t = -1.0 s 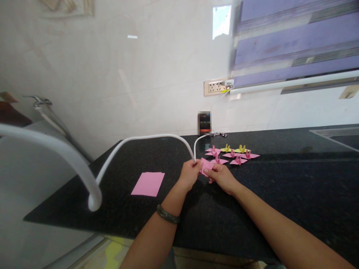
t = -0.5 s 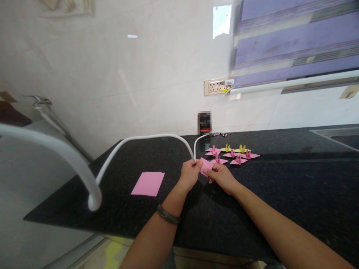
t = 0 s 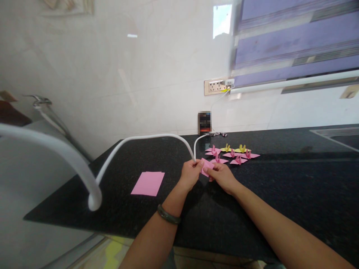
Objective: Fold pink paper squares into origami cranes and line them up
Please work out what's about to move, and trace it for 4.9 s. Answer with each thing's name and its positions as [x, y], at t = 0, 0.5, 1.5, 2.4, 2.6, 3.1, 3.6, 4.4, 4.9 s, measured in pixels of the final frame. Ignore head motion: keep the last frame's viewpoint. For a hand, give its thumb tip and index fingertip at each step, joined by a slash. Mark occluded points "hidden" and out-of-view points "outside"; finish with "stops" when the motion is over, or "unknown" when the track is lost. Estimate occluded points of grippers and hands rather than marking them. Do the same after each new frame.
partly folded pink origami paper: [206, 167] [204, 168] [209, 174] [214, 165] [211, 166] [208, 161] [206, 168] stops
left hand: [204, 162]/[206, 164] [199, 159]/[202, 165] [209, 169]/[208, 173] [208, 167]/[211, 166] [209, 167]/[210, 170] [206, 164]/[206, 167] [210, 172]/[212, 174] [204, 163]/[203, 161] [201, 161]/[205, 162]
right hand: [206, 169]/[208, 174] [205, 171]/[208, 176] [209, 165]/[208, 168] [218, 157]/[216, 160] [217, 158]/[215, 163] [210, 165]/[212, 170] [211, 164]/[208, 164] [209, 166]/[210, 166] [211, 166]/[205, 161]

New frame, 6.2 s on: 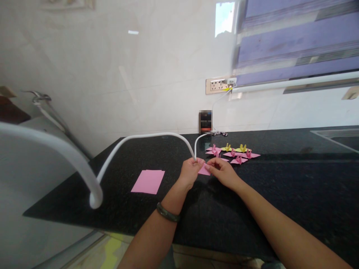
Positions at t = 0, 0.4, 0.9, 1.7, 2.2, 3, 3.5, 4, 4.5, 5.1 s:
partly folded pink origami paper: [204, 168] [203, 169] [203, 169] [210, 173] [205, 162] [208, 162] [207, 162] [209, 171] [207, 167] [206, 168]
left hand: [204, 162]/[205, 162] [205, 163]/[206, 163] [203, 160]/[206, 166] [210, 170]/[210, 172] [201, 161]/[204, 162] [207, 163]/[211, 164] [208, 164]/[210, 166] [207, 169]/[207, 170] [204, 161]/[207, 161] [204, 162]/[207, 162]
right hand: [208, 167]/[208, 167] [208, 168]/[212, 176] [208, 169]/[212, 176] [211, 166]/[211, 171] [213, 168]/[207, 162] [212, 164]/[211, 165] [211, 164]/[210, 165] [210, 172]/[211, 174] [207, 168]/[207, 170] [206, 169]/[207, 175]

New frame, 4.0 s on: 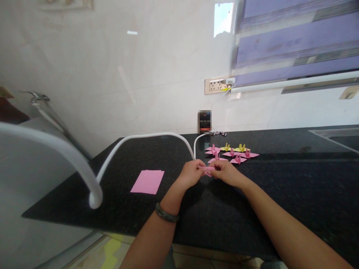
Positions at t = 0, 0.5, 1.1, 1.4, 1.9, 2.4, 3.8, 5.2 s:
partly folded pink origami paper: [208, 170] [206, 166] [206, 167] [206, 167] [206, 167] [208, 174] [211, 164] [207, 166]
left hand: [207, 169]/[206, 170] [204, 161]/[206, 161] [203, 162]/[207, 162] [203, 162]/[206, 162] [203, 160]/[207, 165] [207, 167]/[208, 169] [208, 166]/[208, 165] [206, 164]/[203, 161]
right hand: [209, 172]/[210, 173] [207, 168]/[207, 170] [205, 169]/[206, 174] [206, 168]/[206, 174] [206, 168]/[207, 173] [208, 165]/[207, 165] [213, 160]/[212, 162] [210, 165]/[208, 162]

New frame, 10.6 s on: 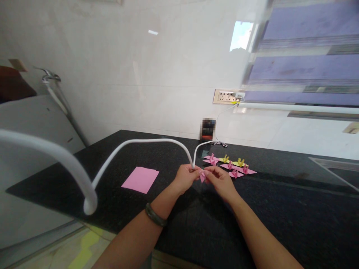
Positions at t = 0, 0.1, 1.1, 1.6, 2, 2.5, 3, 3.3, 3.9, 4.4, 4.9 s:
partly folded pink origami paper: [203, 176] [203, 177] [203, 174] [204, 172] [199, 173] [204, 168] [201, 167] [203, 172] stops
left hand: [204, 171]/[204, 172] [204, 172]/[203, 173] [206, 175]/[205, 178] [202, 170]/[203, 171] [196, 163]/[197, 169] [203, 173]/[204, 169] [199, 167]/[202, 167] stops

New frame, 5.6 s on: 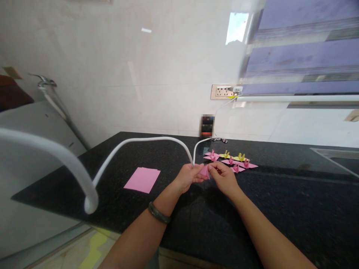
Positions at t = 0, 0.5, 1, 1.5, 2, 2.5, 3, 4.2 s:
partly folded pink origami paper: [205, 172] [206, 173] [206, 172] [203, 169] [202, 172] [198, 168] [204, 174] [209, 171]
right hand: [211, 168]/[208, 170] [213, 170]/[208, 167] [213, 170]/[211, 168] [209, 170]/[209, 172] [208, 177]/[200, 173] [202, 183]/[199, 178] [207, 171]/[205, 169] [210, 168]/[208, 169]

